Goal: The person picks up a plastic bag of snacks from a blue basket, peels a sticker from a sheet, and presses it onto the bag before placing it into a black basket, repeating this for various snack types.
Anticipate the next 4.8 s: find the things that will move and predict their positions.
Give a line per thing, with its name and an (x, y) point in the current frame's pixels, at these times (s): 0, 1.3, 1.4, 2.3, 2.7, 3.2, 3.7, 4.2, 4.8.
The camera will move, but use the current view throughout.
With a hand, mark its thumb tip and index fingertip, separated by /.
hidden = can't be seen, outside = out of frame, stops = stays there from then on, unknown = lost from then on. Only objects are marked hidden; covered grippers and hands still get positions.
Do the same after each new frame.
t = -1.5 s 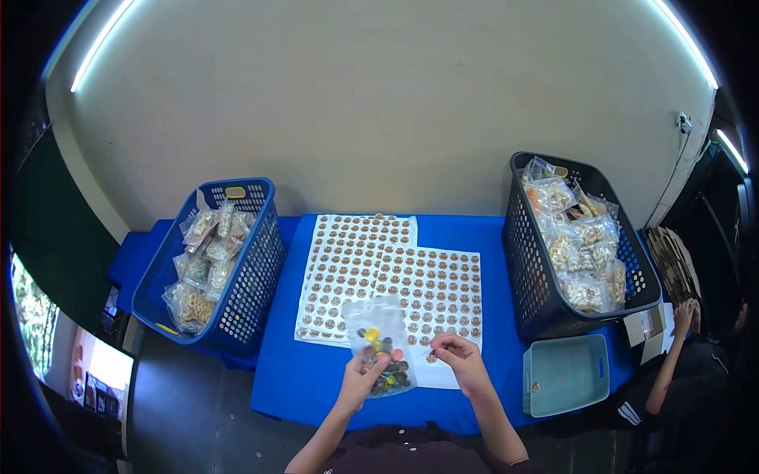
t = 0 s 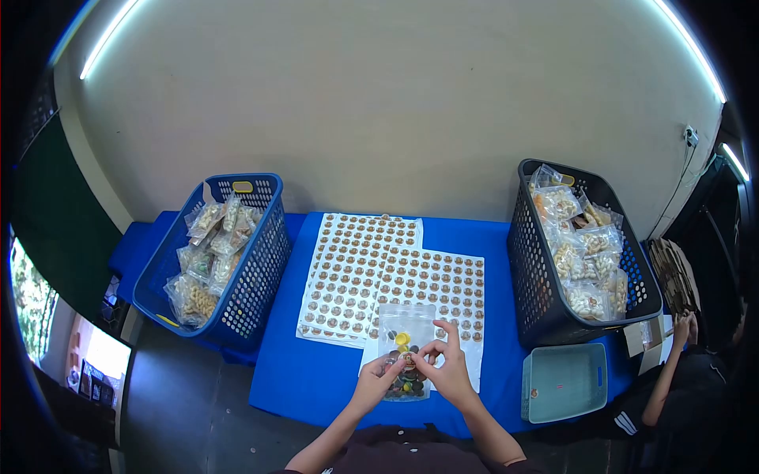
left hand: (402, 363)/(407, 356) (400, 368)/(406, 364) (401, 367)/(408, 363) (406, 369)/(410, 360) (418, 380)/(415, 360) (412, 380)/(410, 361) (413, 380)/(412, 363) (405, 368)/(410, 363) (393, 354)/(399, 350)
right hand: (416, 358)/(435, 326) (409, 366)/(416, 352) (411, 365)/(418, 351) (422, 358)/(425, 351) (419, 360)/(431, 357) (416, 361)/(425, 344) (417, 360)/(425, 342) (419, 362)/(425, 343) (415, 375)/(422, 353)

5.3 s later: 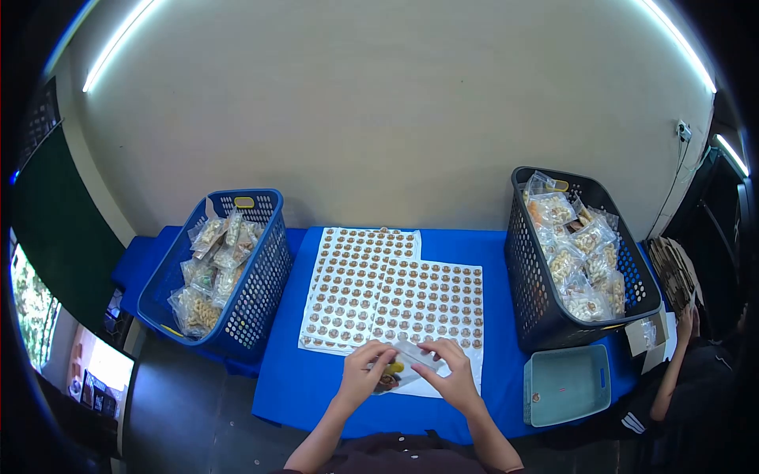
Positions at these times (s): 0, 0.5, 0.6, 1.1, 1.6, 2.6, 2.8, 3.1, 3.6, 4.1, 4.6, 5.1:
clear bag of multicolored candies: (394, 367) (373, 366) (372, 366) (370, 364) (405, 366) (299, 344) (306, 359) (337, 371) (361, 364) (443, 330) hidden hidden
round brown sticker: hidden hidden hidden hidden hidden hidden (312, 360) (347, 377) (364, 372) (444, 336) hidden hidden
left hand: (391, 355)/(392, 350) (372, 344)/(370, 344) (366, 342)/(364, 343) (360, 335)/(359, 337) (404, 374)/(403, 357) (268, 308)/(278, 312) (294, 314)/(291, 321) (334, 321)/(357, 315) (333, 335)/(341, 324) (338, 352)/(342, 335) (305, 357)/(309, 348) (187, 271)/(188, 265)
right hand: (417, 368)/(422, 348) (394, 375)/(402, 375) (392, 378)/(400, 380) (395, 383)/(402, 386) (402, 370)/(408, 361) (382, 388)/(386, 387) (385, 379)/(384, 380) (376, 395)/(374, 403) (396, 391)/(391, 391) (472, 364)/(466, 359) (498, 336)/(489, 335) (420, 340)/(416, 339)

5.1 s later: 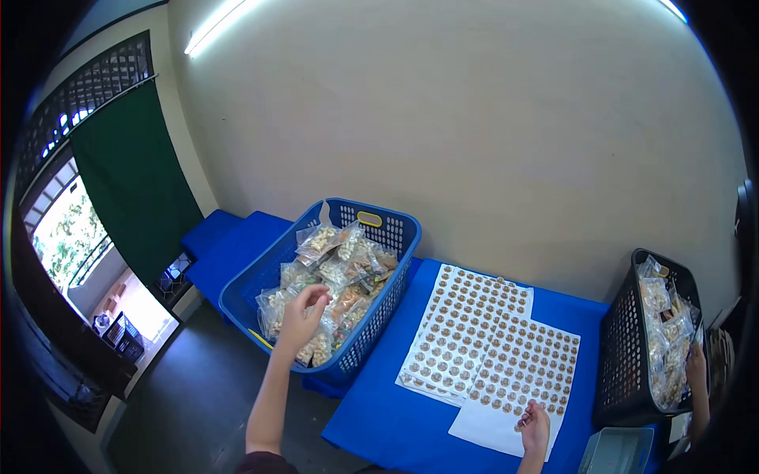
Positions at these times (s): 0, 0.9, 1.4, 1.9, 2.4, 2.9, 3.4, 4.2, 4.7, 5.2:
clear bag of cashews: hidden (283, 304) (417, 400) (452, 435) (441, 414) (451, 404) (478, 398) (533, 410) stops
left hand: (326, 301)/(327, 292) (302, 277)/(302, 272) (405, 417)/(406, 404) (448, 448)/(449, 425) (438, 427)/(437, 407) (448, 419)/(446, 398) (472, 412)/(471, 395) (526, 419)/(522, 402) (531, 423)/(523, 405) (524, 424)/(515, 409)
right hand: (537, 405)/(531, 404) (467, 414)/(465, 412) (405, 416)/(433, 394) (446, 453)/(443, 438) (511, 436)/(513, 432) (532, 425)/(541, 416) (533, 428)/(538, 424) (551, 421)/(559, 407) (545, 422)/(561, 408) (540, 427)/(566, 406)

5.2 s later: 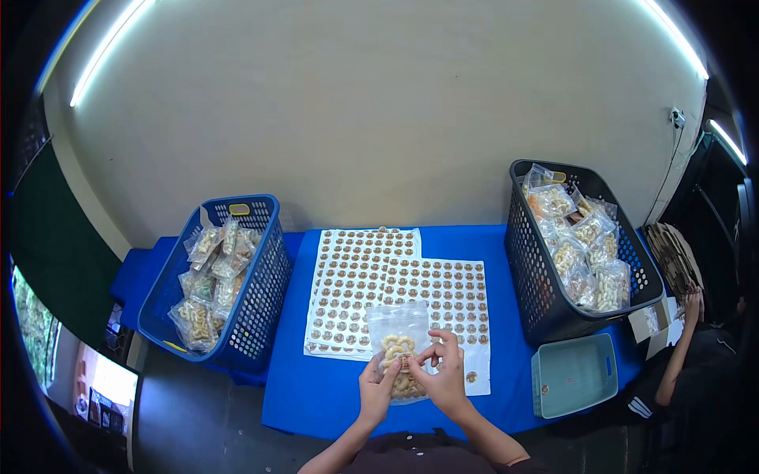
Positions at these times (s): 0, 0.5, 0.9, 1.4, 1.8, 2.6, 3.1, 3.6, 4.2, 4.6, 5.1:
clear bag of cashews: (400, 352) (412, 356) (412, 355) (408, 355) (405, 355) (423, 351) (415, 349) (413, 349) (420, 349) (414, 359) (410, 372)
round brown sticker: (403, 363) (413, 365) (412, 363) (411, 362) (405, 363) (420, 358) (413, 358) (412, 358) (417, 360) (414, 370) hidden
left hand: (396, 363)/(388, 348) (415, 377)/(405, 351) (413, 375)/(404, 352) (399, 364)/(399, 350) (395, 363)/(394, 350) (418, 362)/(417, 349) (408, 360)/(407, 349) (403, 358)/(405, 348) (409, 357)/(408, 348) (392, 338)/(395, 331) (412, 358)/(412, 353)
right hand: (412, 363)/(432, 336) (414, 353)/(422, 345) (413, 356)/(419, 347) (407, 369)/(417, 346) (412, 371)/(415, 349) (423, 353)/(429, 346) (421, 352)/(420, 345) (419, 354)/(418, 342) (425, 364)/(427, 344) (411, 376)/(423, 353) (419, 364)/(427, 355)

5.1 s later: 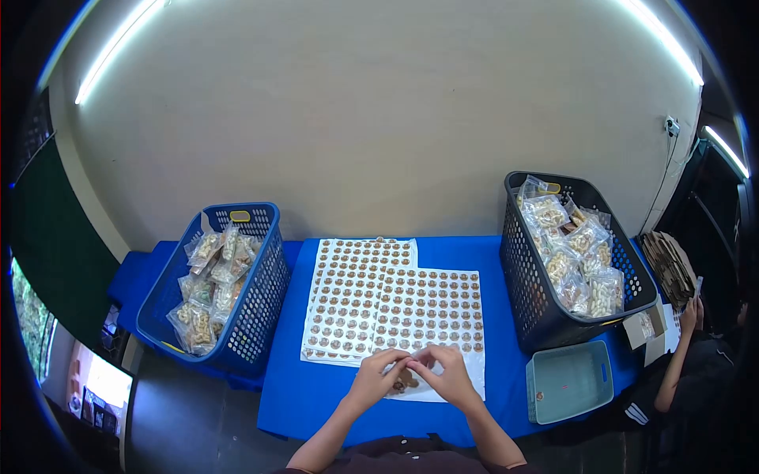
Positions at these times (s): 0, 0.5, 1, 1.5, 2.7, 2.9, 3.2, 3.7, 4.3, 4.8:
clear bag of cashews: (406, 373) (384, 366) (411, 346) (394, 369) (324, 370) (346, 374) (381, 358) (480, 307) (543, 210) (543, 210)
round brown sticker: hidden hidden hidden hidden (336, 377) (357, 378) (389, 361) (490, 309) hidden hidden
left hand: (407, 360)/(407, 355) (379, 342)/(380, 342) (416, 373)/(413, 353) (396, 358)/(398, 358) (324, 333)/(327, 341) (350, 338)/(368, 336) (371, 355)/(386, 355) (371, 367)/(380, 359) (322, 362)/(326, 356) (222, 347)/(224, 341)
right hand: (414, 366)/(422, 357) (406, 381)/(413, 385) (422, 362)/(424, 364) (402, 365)/(407, 362) (379, 390)/(368, 393) (381, 401)/(375, 413) (407, 392)/(402, 403) (504, 344)/(494, 354) (474, 359)/(468, 364) (429, 370)/(428, 381)

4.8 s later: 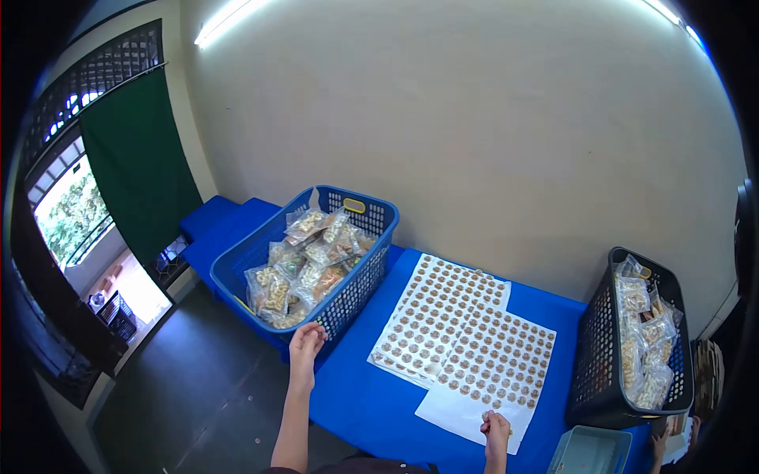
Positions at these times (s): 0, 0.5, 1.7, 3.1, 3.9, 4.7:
clear bag of orange snack balls: (327, 282) (327, 282) (327, 282) (345, 221) (408, 381) (329, 359)
left hand: (314, 331)/(317, 325) (293, 255)/(297, 252) (327, 283)/(323, 284) (314, 242)/(323, 235) (381, 381)/(389, 370) (321, 363)/(333, 359)
right hand: (492, 412)/(487, 421) (477, 402)/(470, 412) (408, 400)/(404, 400) (445, 408)/(443, 406) (418, 408)/(415, 405) (492, 411)/(501, 405)

